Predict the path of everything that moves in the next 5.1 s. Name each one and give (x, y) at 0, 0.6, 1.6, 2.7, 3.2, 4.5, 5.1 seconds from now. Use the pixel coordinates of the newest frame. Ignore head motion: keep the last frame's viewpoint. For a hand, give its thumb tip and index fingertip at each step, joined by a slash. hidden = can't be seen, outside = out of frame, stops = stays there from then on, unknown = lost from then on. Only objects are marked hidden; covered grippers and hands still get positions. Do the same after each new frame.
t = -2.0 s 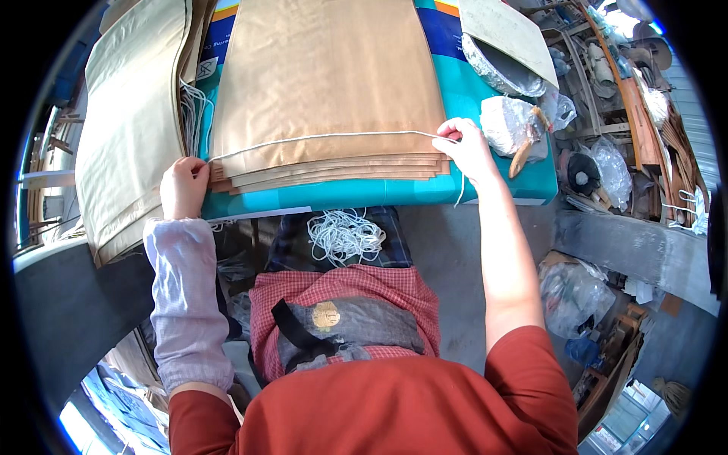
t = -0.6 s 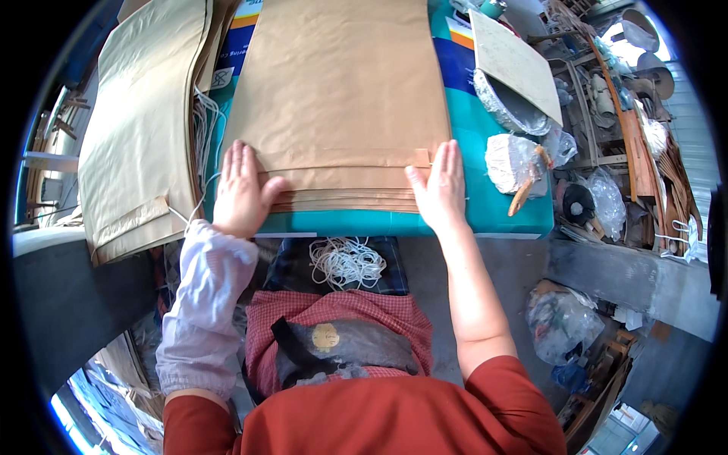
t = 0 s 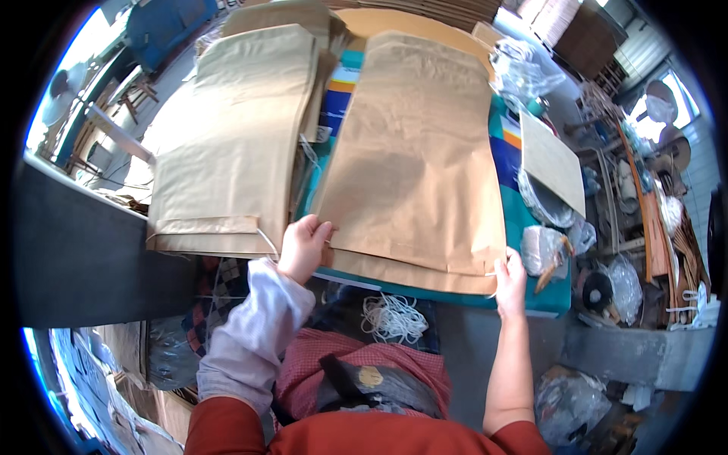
brown paper bag: (412, 154) (231, 136) (230, 143) stops
wooden-handled glue brush: (549, 271) (549, 271) (577, 210) (412, 245) (382, 228) (545, 275) (545, 275)
white string: (491, 284) (271, 247) (262, 255) (262, 255) (262, 255) (262, 255) hidden
white string: hidden hidden hidden hidden (355, 284) (347, 375) (405, 234)
left hand: (323, 224)/(317, 233) (141, 219)/(141, 222) (360, 322)/(366, 314) (343, 315)/(343, 309) (337, 268)/(340, 254) (345, 396)/(357, 385) (331, 222)/(329, 219)
right hand: (496, 260)/(495, 244) (281, 240)/(291, 217) (574, 202)/(572, 207) (411, 248)/(412, 241) (379, 227)/(383, 230) (394, 396)/(386, 389) (479, 251)/(482, 250)

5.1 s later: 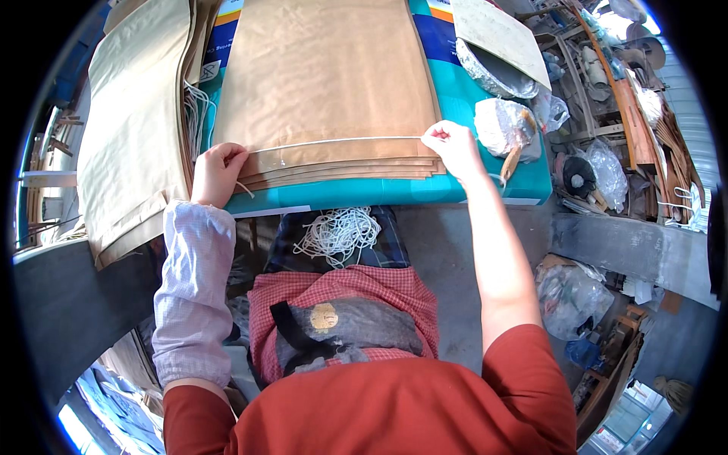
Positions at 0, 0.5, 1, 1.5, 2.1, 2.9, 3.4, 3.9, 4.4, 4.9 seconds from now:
brown paper bag: (324, 77) (327, 80) (323, 69) (328, 68) (311, 57) (148, 124) (133, 141) stops
wooden-handled glue brush: (514, 156) (514, 156) (514, 156) (514, 156) (514, 156) (514, 156) (522, 152) (432, 154) (279, 118) (393, 109)
white string: (336, 140) (335, 143) (250, 193) (251, 210) (253, 235) (230, 226) (192, 214) stops
left hand: (241, 153)/(240, 151) (247, 165)/(256, 144) (256, 152)/(247, 150) (274, 164)/(243, 132) (236, 167)/(233, 183) (90, 228)/(82, 226) (313, 266)/(315, 250) (315, 267)/(319, 254) (253, 193)/(252, 181) (253, 190)/(252, 181)
right hand: (427, 138)/(430, 137) (422, 143)/(440, 135) (403, 129)/(410, 127) (386, 146)/(421, 116) (453, 157)/(447, 142) (276, 264)/(262, 246) (524, 154)/(520, 139) (440, 138)/(436, 136) (278, 112)/(291, 121) (388, 97)/(401, 109)

